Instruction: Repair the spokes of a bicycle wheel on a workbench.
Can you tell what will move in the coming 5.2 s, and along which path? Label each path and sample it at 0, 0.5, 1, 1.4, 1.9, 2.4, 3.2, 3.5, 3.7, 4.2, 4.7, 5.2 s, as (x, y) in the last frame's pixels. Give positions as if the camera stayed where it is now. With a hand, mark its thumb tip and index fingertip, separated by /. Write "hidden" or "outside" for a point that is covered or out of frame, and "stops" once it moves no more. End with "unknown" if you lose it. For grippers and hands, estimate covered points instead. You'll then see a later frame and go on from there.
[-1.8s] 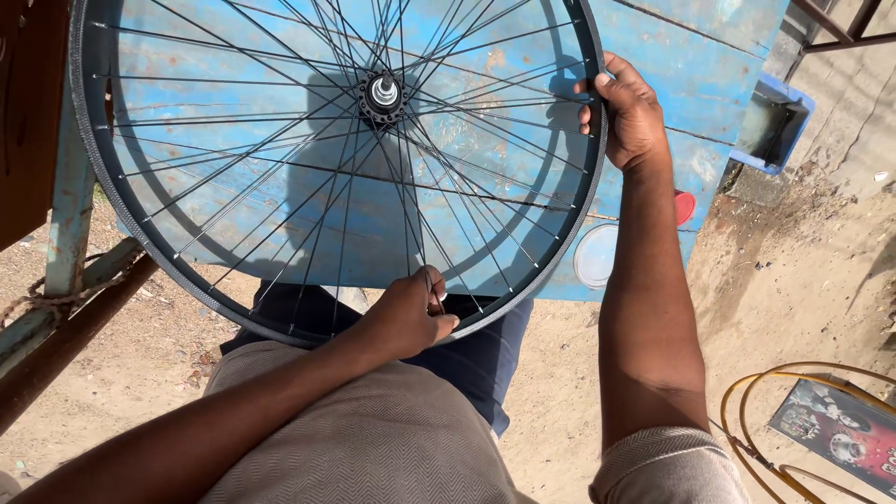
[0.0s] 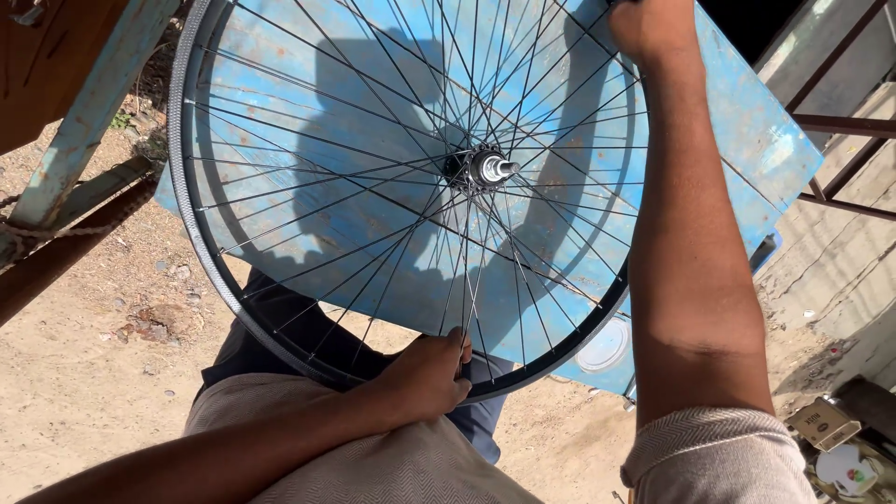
black spoked bicycle wheel: (455, 162) (462, 168) (459, 163) (460, 164) (476, 174) (468, 169) (452, 168) (454, 168) (456, 167) (472, 169) (452, 164) (464, 136)
left hand: (466, 392)/(463, 360) (465, 396)/(464, 363) (456, 389)/(464, 357) (457, 392)/(468, 359) (463, 390)/(469, 356) (467, 384)/(471, 355) (470, 383)/(472, 350) (470, 384)/(475, 355) (467, 380)/(473, 350) (473, 382)/(475, 347) (473, 366)/(475, 339) (480, 363)/(474, 334)

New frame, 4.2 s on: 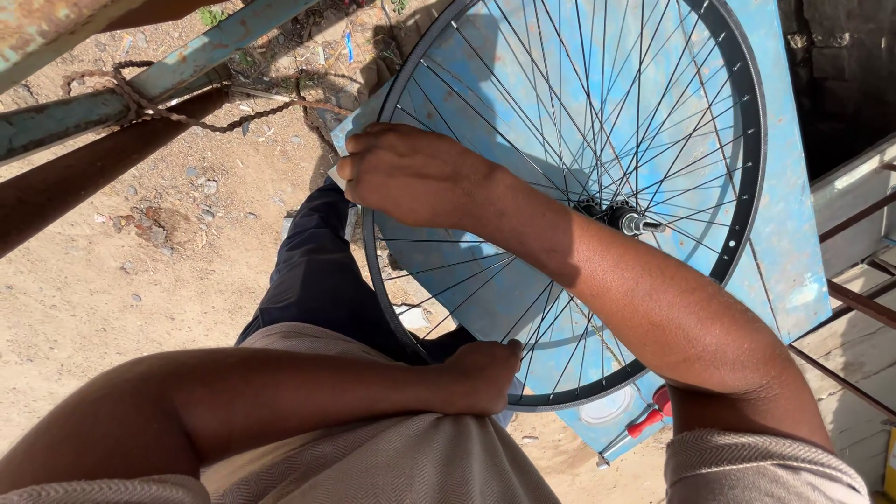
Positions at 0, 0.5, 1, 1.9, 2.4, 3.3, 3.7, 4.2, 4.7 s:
black spoked bicycle wheel: (582, 204) (574, 196) (572, 169) (601, 221) (641, 272) (628, 219) (600, 260) (546, 333) (384, 368)
left hand: (496, 393)/(506, 361) (500, 379)/(508, 354) (503, 378)/(507, 349) (500, 369)/(505, 346) (526, 378)/(536, 345) (611, 231)/(598, 226) (549, 271)/(538, 268) (517, 342)/(522, 331) (428, 347)/(430, 355)
right hand: (381, 189)/(391, 196) (385, 189)/(360, 172) (690, 442)/(701, 437) (451, 414)/(452, 408) (334, 399)/(338, 389) (336, 412)/(332, 406) (321, 436)/(318, 425) (249, 453)/(243, 442) (328, 417)/(322, 409)

